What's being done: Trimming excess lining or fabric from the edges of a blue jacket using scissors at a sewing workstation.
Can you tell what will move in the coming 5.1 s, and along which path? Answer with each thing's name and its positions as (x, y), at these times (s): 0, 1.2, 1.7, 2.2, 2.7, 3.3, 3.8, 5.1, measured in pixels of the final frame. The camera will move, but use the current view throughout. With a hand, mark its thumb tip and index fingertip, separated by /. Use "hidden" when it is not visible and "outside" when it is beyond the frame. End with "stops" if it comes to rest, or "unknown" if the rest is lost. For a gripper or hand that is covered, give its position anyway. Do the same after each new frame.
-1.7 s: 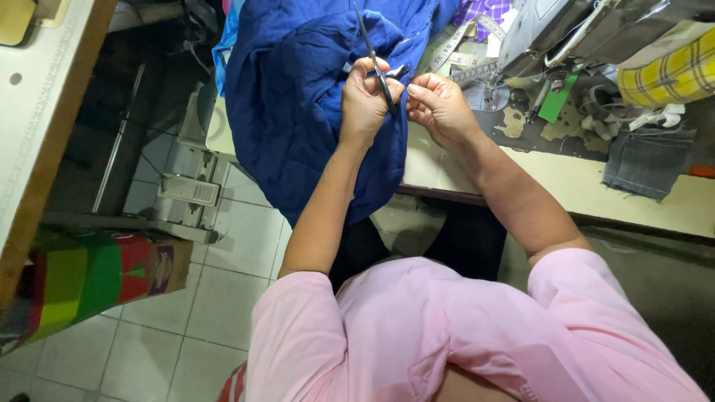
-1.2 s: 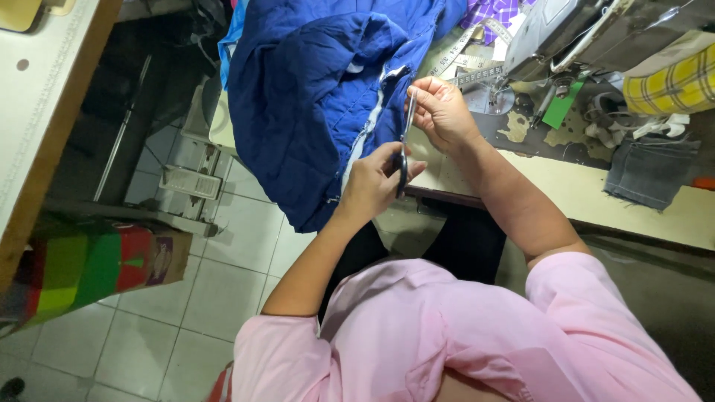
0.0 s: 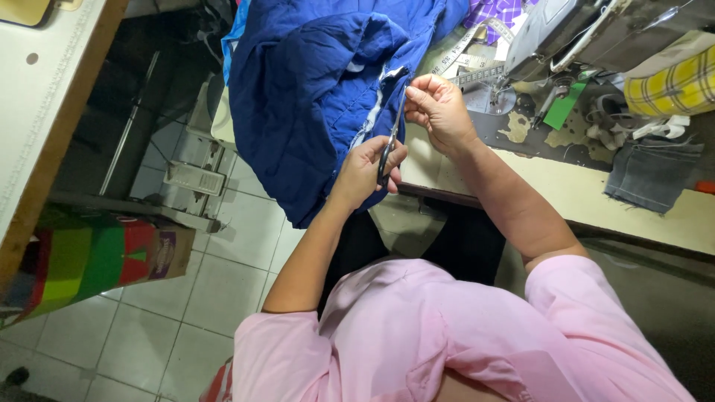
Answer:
black-handled scissors: (393, 136) (392, 130) (373, 117) (376, 118) (376, 120) (375, 121) (378, 120) (351, 113)
left hand: (405, 147)/(404, 151) (407, 151)/(394, 147) (379, 123)/(387, 133) (385, 128)/(390, 137) (385, 134)/(388, 141) (384, 131)/(387, 140) (391, 134)/(391, 139) (377, 127)/(366, 116)
right hand: (405, 87)/(408, 88) (401, 74)/(404, 67) (391, 68)/(387, 53) (392, 70)/(388, 55) (390, 71)/(387, 56) (387, 76)/(384, 57) (386, 76)/(384, 57) (385, 83)/(387, 60)

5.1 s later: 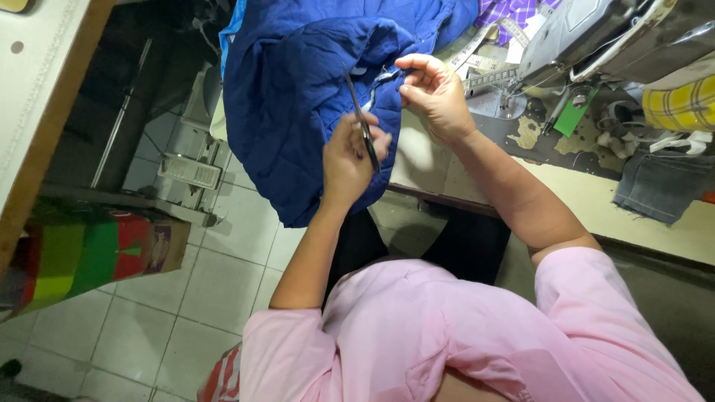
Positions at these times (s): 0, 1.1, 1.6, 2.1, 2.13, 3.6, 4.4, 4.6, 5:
black-handled scissors: (362, 123) (394, 83) (387, 93) (391, 88) (389, 87) (389, 59) (411, 71) (414, 74) (405, 74)
left hand: (388, 137)/(378, 126) (406, 100)/(393, 77) (401, 99)/(388, 76) (411, 100)/(397, 79) (410, 100)/(396, 80) (417, 84)/(402, 63) (410, 95)/(408, 73) (413, 97)/(407, 71) (414, 99)/(403, 70)
right hand: (397, 90)/(399, 66) (410, 95)/(416, 99) (412, 94)/(419, 98) (413, 94)/(417, 98) (413, 95)/(416, 98) (423, 84)/(427, 87) (415, 90)/(419, 92) (414, 91)/(417, 93) (410, 95)/(418, 92)

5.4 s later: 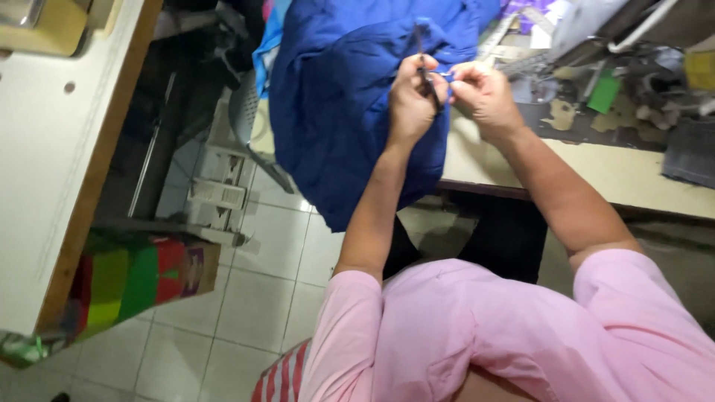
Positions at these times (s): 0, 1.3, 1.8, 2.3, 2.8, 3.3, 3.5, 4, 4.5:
black-handled scissors: (425, 71) (445, 36) (433, 34) (464, 119) (459, 117) (457, 117) (457, 114) (457, 117) (447, 109)
blue jacket: (357, 98) (381, 78) (375, 79) (373, 88) (376, 85) stops
left hand: (445, 83)/(434, 66) (469, 58)/(456, 39) (463, 61)/(445, 44) (480, 130)/(473, 125) (473, 123)/(471, 128) (472, 122)/(469, 127) (475, 126)/(466, 129) (474, 136)/(452, 123) (451, 114)/(455, 125)
right hand: (451, 85)/(456, 83) (470, 60)/(476, 60) (465, 62)/(472, 61) stops

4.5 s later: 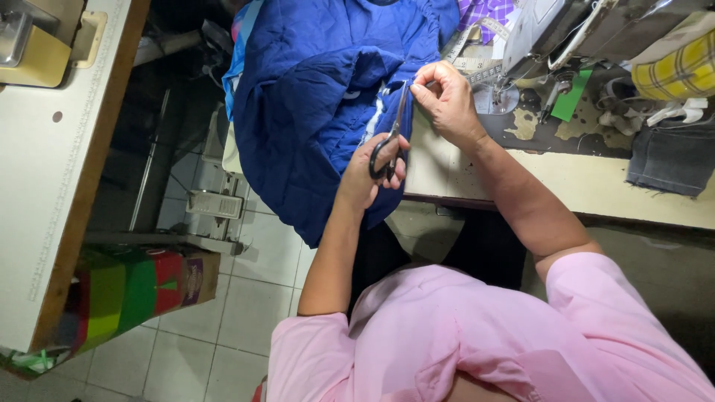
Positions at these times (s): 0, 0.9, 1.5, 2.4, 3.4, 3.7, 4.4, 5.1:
black-handled scissors: (394, 134) (408, 117) (412, 120) (408, 125) (414, 123) stops
left hand: (397, 139)/(405, 149) (418, 137)/(413, 133) (422, 144)/(409, 130) (416, 140)/(416, 142) (429, 143)/(417, 139) stops
right hand: (413, 85)/(417, 90) (423, 67)/(428, 69) (424, 69)/(428, 71) (422, 70)/(427, 72) stops

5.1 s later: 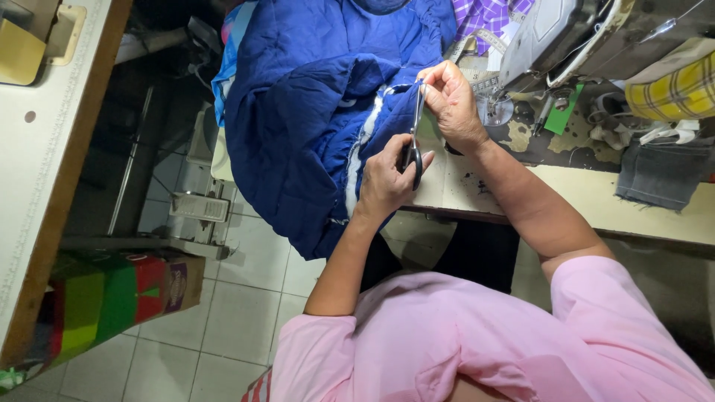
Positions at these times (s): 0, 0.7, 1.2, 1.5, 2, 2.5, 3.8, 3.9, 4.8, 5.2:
black-handled scissors: (414, 134) (412, 132) (415, 137) (415, 135) (413, 139) (409, 135) (398, 133) (392, 134) stops
blue jacket: (322, 114) (322, 113) (322, 112) (323, 113) (323, 116) (320, 118) (312, 87) (309, 88) (311, 92) (312, 85)
left hand: (430, 156)/(417, 149) (429, 157)/(418, 146) (424, 159)/(415, 141) (426, 158)/(416, 144) (418, 161)/(412, 149) (416, 159)/(409, 146) (400, 158)/(397, 133) (395, 158)/(395, 131) stops
right hand: (420, 86)/(427, 86) (423, 86)/(429, 87) (426, 89)/(431, 89) (428, 89)/(432, 88) (434, 93)/(433, 92) (426, 88)/(429, 88) (418, 88)/(421, 89) (417, 88)/(418, 89) (419, 98)/(424, 98) (423, 101)/(429, 95)

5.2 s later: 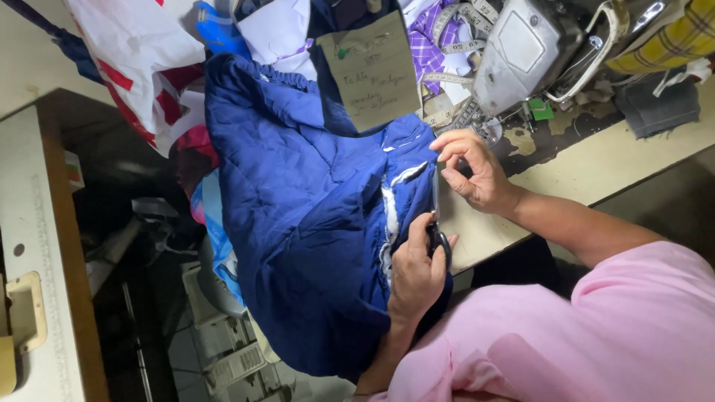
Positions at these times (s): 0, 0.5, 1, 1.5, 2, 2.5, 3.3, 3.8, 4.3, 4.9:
black-handled scissors: (436, 220) (430, 219) (427, 218) (427, 217) (434, 217) (440, 222) (433, 229) (444, 232) stops
blue jacket: (322, 218) (319, 204) (319, 204) (319, 204) (319, 204) (339, 236) (349, 246) stops
left hand: (451, 237)/(433, 215) (443, 233)/(427, 207) (438, 243)/(424, 215) (438, 237)/(424, 211) (452, 244)/(435, 225) (458, 244)/(443, 226) (437, 249)/(439, 229) (454, 256)/(441, 235) (462, 256)/(440, 238) (465, 254)/(444, 240)
right hand: (442, 171)/(442, 161) (453, 299)/(447, 313) (375, 297)/(374, 309) (418, 289)/(407, 297) (539, 256)/(532, 262) (431, 172)/(432, 168) (442, 181)/(443, 175) (446, 182)/(446, 180) stops

